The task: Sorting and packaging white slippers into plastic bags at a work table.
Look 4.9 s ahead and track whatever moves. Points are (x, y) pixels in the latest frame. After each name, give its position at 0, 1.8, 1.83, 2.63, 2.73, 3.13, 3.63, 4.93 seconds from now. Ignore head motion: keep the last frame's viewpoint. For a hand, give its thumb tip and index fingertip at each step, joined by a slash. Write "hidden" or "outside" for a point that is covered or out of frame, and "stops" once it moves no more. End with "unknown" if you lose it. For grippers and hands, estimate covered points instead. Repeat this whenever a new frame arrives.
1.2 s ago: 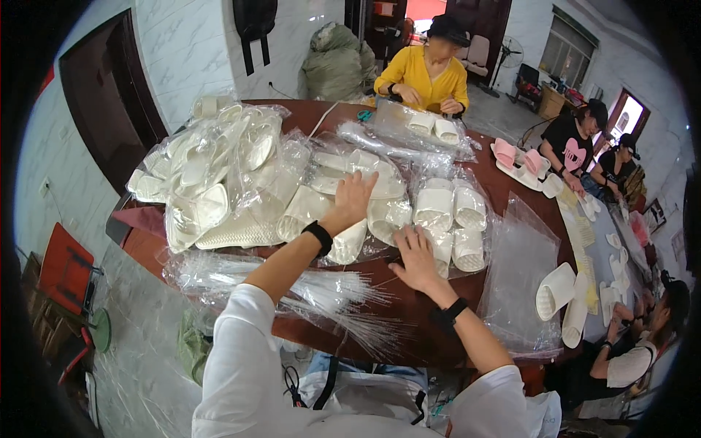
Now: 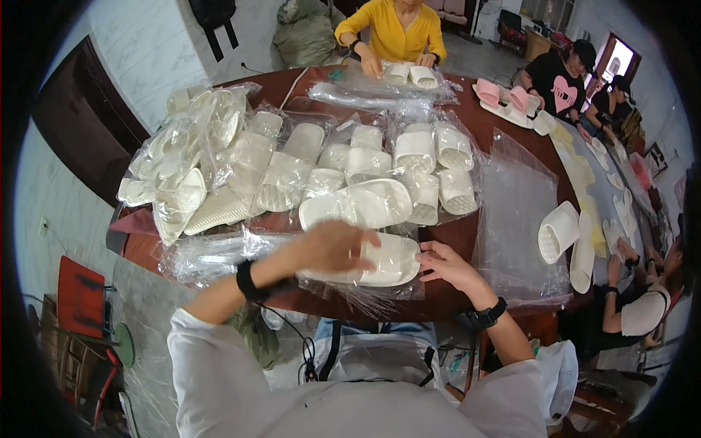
white slipper: (361, 260) (367, 223) (368, 226) (405, 283) (406, 281) (407, 282) (409, 289) (409, 289)
white slipper: (356, 205) (431, 206) (430, 210) (460, 258) stops
clear plastic bag: (359, 235) (433, 138) (438, 140) (551, 256) (555, 264) (589, 247) (520, 241) (529, 237)
left hand: (371, 265)/(374, 241) (376, 1)/(391, 3) (381, 4)/(398, 7) (385, 302)/(402, 254) (381, 296)/(403, 257) (380, 301)/(403, 259) (450, 302)/(479, 252) (498, 259)/(492, 228)
right hand: (419, 253)/(415, 248) (489, 191)/(484, 172) (474, 203)/(472, 185) (543, 190)/(537, 184) (571, 193)/(566, 184) (591, 223)/(589, 219) (557, 238)/(557, 242) (513, 257)/(514, 250)

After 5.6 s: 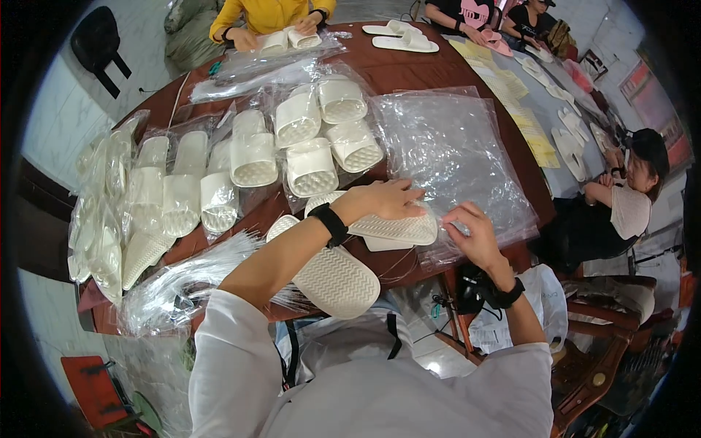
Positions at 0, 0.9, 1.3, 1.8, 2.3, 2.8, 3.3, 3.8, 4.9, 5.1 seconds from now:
white slipper: (326, 270) (326, 270) (324, 267) (322, 266) (300, 259) (271, 266) (259, 276) (254, 274) stops
white slipper: (383, 224) (383, 224) (383, 224) (383, 224) (383, 228) (351, 249) (335, 269) (307, 277) stops
left hand: (423, 215)/(418, 191) (397, 225)/(402, 178) (308, 308)/(332, 256) (312, 287)/(324, 254) (302, 283)/(288, 240) (253, 246)/(259, 237) (249, 261)/(239, 244) (264, 277)/(260, 267) (278, 274)/(276, 271) (282, 276)/(280, 275)
right hand: (449, 225)/(447, 217) (466, 221)/(459, 212) (447, 233)/(448, 229) (445, 246)/(444, 221) (408, 224)/(411, 211) (336, 196)/(342, 193) (331, 205)/(335, 194) (292, 272)/(294, 266) (291, 275)/(290, 268) (290, 274)/(289, 271)

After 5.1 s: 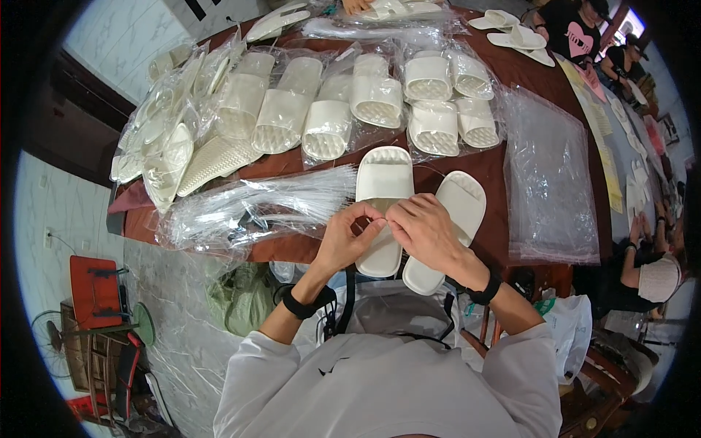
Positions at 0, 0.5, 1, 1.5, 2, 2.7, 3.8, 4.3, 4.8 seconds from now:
white slipper: (383, 206) (383, 206) (383, 206) (383, 206) (383, 206) (408, 228) (596, 190) stops
white slipper: (451, 223) (451, 223) (451, 223) (451, 223) (451, 223) (460, 223) (611, 194) stops
thin clear plastic tie: (387, 220) (385, 221) (386, 220) (385, 222) (408, 220) hidden hidden hidden hidden
left hand: (379, 222)/(377, 222) (378, 221)/(378, 222) (381, 224)/(383, 223) (379, 222)/(382, 222) (376, 222)/(374, 205) (421, 218)/(403, 180) (409, 238)/(423, 223) (382, 225)/(390, 206) (374, 221)/(381, 203)
right hand: (394, 223)/(395, 219) (394, 224)/(398, 219) (395, 225)/(399, 218) (395, 227)/(397, 222) (422, 223)/(424, 215) (427, 230)/(439, 213) (611, 190)/(611, 192) (586, 169)/(584, 160) (444, 122)/(446, 99)

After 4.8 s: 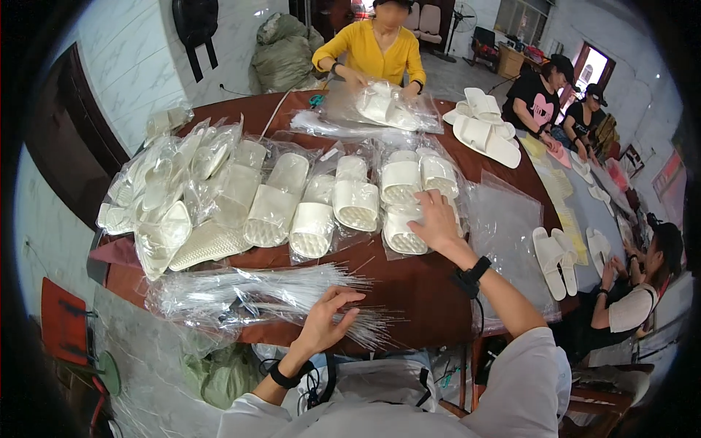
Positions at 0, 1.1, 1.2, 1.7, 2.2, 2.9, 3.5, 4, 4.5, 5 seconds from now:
white slipper: (404, 229) (397, 217) (395, 218) (392, 213) (394, 206) (388, 204) stops
white slipper: (447, 217) (439, 234) (435, 240) (426, 237) (417, 247) (389, 268) stops
clear plastic bag: (425, 223) (413, 247) (412, 251) (396, 256) (399, 239) (175, 265) (357, 294) (382, 313) (390, 313) (413, 305)
left hand: (355, 312)/(361, 296) (328, 280)/(380, 247) (317, 307)/(359, 251) (330, 292)/(320, 275) (361, 245)/(355, 208) (75, 214)/(91, 166) (358, 240)/(385, 228) (343, 256)/(354, 242) (383, 230)/(384, 221) (408, 225)/(407, 230)
right hand: (415, 222)/(417, 201) (395, 302)/(396, 295) (380, 314)/(378, 301) (422, 302)/(419, 296) (439, 278)/(438, 269) (437, 287)/(438, 277) (454, 294)/(450, 282) (455, 307)/(456, 308) (460, 320)/(462, 321) (484, 325)/(484, 325)

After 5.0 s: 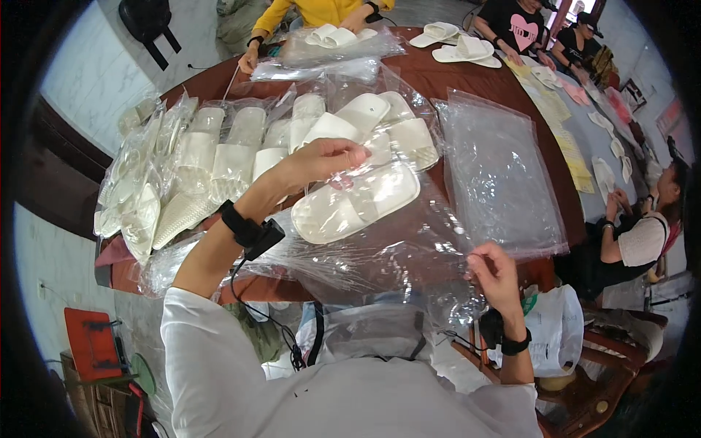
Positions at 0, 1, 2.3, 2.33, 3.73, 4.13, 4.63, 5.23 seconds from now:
clear plastic bag: (383, 241) (442, 252) (510, 191) (510, 189) (507, 183) (506, 180) (501, 174) (495, 175)
left hand: (359, 151)/(363, 158) (390, 220)/(391, 205) (479, 114)/(477, 101) (477, 117)/(475, 105) (454, 130)/(449, 127) (450, 131)/(447, 130) (477, 138)/(463, 112) (322, 229)/(309, 211)
right hand: (471, 260)/(472, 260) (511, 221)/(509, 219) (570, 177)/(567, 174) (567, 179)/(564, 174) (472, 239)/(475, 223) (475, 238)/(480, 231) (478, 239)/(483, 231) (380, 167)/(380, 144)

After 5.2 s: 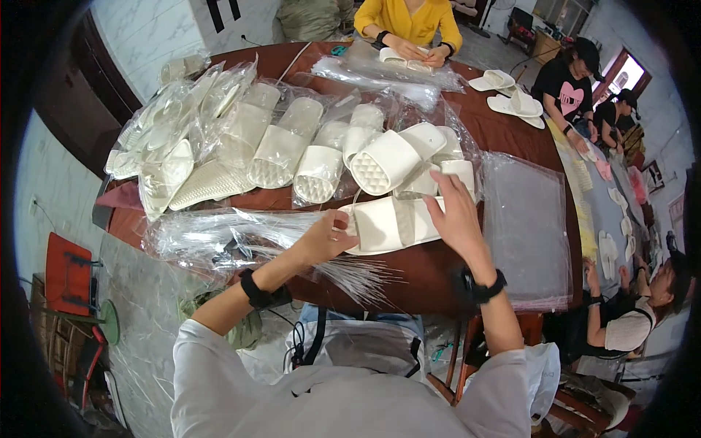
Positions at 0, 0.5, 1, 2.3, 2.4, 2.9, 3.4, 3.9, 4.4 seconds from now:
white slipper: (396, 158) (390, 163) (424, 247) (437, 245) (437, 245) (437, 245) (437, 245) (430, 242) (437, 248)
white slipper: (394, 223) (392, 222) (373, 270) (379, 277) (379, 277) (379, 277) (379, 277) (375, 269) (387, 266)
thin clear plastic tie: (355, 203) (353, 213) (373, 224) (391, 226) (390, 227) (390, 226) (389, 226) (361, 209) hidden
left hand: (357, 239)/(346, 218) (361, 215)/(362, 210) (368, 233)/(369, 230) (383, 233)/(383, 222) (384, 233)/(384, 223) (385, 220)/(387, 222) (384, 223)/(384, 225) (358, 227)/(355, 210) (381, 239)/(381, 222)
right hand: (431, 197)/(436, 176) (405, 182)/(414, 171) (410, 252)/(427, 258) (401, 230)/(404, 224) (400, 230)/(403, 223) (396, 230)/(400, 224) (394, 233)/(399, 227) (421, 277)/(436, 262) (417, 267)/(424, 254)

